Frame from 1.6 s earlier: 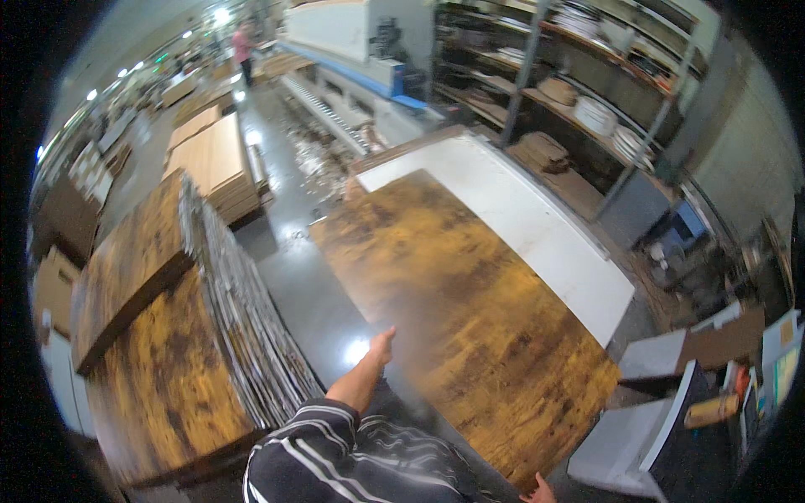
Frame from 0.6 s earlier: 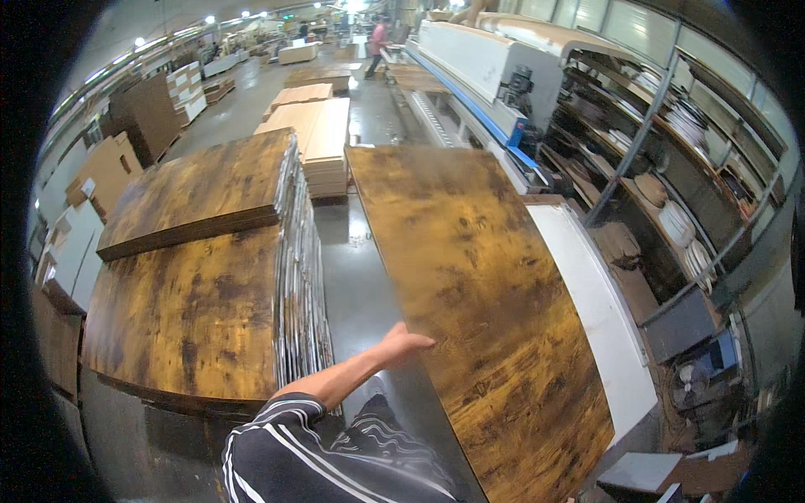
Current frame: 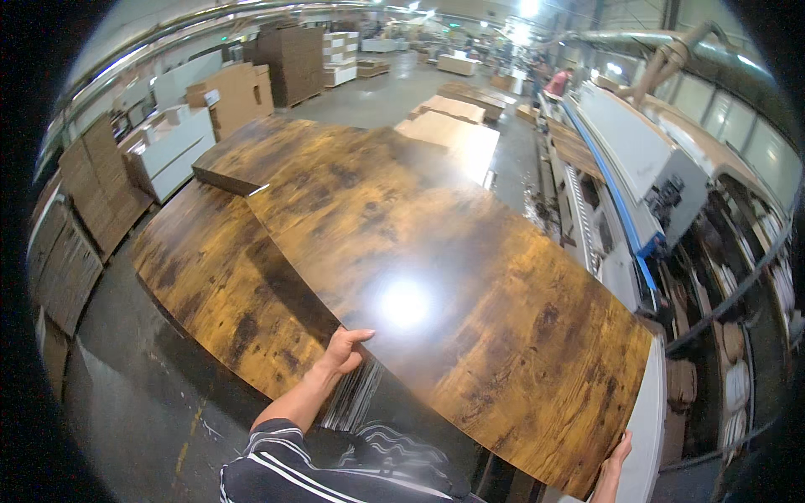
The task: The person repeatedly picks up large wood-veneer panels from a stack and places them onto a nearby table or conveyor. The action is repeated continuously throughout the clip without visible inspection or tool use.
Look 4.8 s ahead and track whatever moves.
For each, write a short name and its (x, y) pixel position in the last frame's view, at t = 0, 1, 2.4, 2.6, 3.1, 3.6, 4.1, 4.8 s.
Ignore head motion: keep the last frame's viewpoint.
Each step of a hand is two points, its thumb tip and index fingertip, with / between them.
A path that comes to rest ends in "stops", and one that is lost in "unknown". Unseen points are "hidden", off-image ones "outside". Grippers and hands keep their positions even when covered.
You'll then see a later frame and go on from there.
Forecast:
rustic brown wood-veneer panel: (455, 283) (354, 192) (353, 162) (353, 158) (352, 160) (350, 158) (361, 166) (356, 166)
left hand: (371, 331)/(374, 317) (366, 310)/(338, 302) (401, 262)/(376, 246) (400, 257)/(374, 242) (400, 254)/(375, 239) (401, 257)/(377, 241) (394, 257)/(372, 239) (422, 281)/(416, 263)
right hand: (627, 431)/(618, 434) (452, 281)/(448, 284) (448, 170)/(440, 159) (444, 168)/(437, 156) (443, 168)/(435, 155) (444, 168)/(437, 155) (436, 170)/(431, 161) (470, 335)/(474, 337)

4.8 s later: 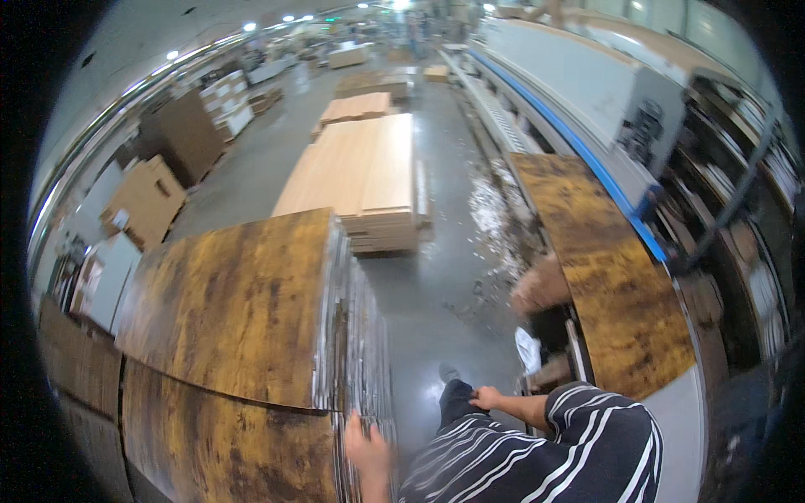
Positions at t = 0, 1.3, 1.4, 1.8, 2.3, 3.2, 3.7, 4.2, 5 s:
rustic brown wood-veneer panel: (613, 270) (646, 393) (645, 397) (648, 408) (663, 463) outside hidden hidden outside
left hand: (373, 427)/(355, 412) outside outside (610, 486)/(619, 477) (546, 432)/(544, 428) (517, 466)/(503, 471) (513, 486)/(505, 491) (523, 502)/outside (510, 488)/(541, 477)
right hand: (465, 404)/(471, 398) (610, 489)/(599, 489) (607, 497)/(597, 497) outside outside outside unknown

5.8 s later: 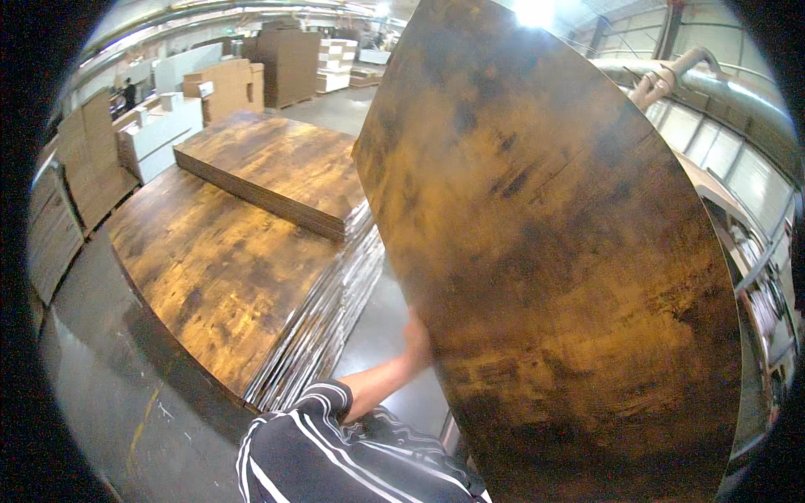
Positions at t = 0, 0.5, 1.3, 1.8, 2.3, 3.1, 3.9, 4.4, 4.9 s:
rustic brown wood-veneer panel: (553, 258) (476, 241) (358, 179) (356, 156) (345, 156) (319, 146) (334, 146) (335, 149) (343, 144)
left hand: (410, 308)/(431, 305) (356, 316)/(372, 320) (311, 251)/(306, 253) (385, 262)/(354, 246) (380, 280)/(355, 264) (352, 249)/(331, 234) (335, 247)/(313, 226) (332, 249)/(311, 230) (348, 211)/(331, 202)
right hand: (605, 501)/(600, 490) (627, 425)/(620, 419) (513, 268)/(510, 269) (425, 247)/(423, 248) (443, 197)/(433, 176) (411, 177)/(398, 158) (400, 172)/(390, 155) (397, 171)/(391, 155) (398, 194)/(402, 179)

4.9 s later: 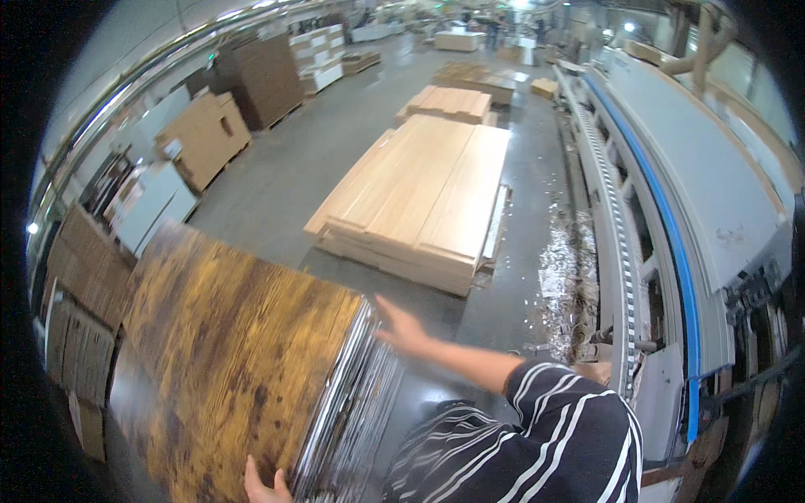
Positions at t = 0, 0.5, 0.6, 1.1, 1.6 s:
left hand: (284, 473)/(259, 461) (385, 451)/(383, 427) (394, 455)/(396, 432) outside outside
right hand: (379, 337)/(382, 301) (507, 450)/(513, 452) (497, 464)/(499, 468) outside outside

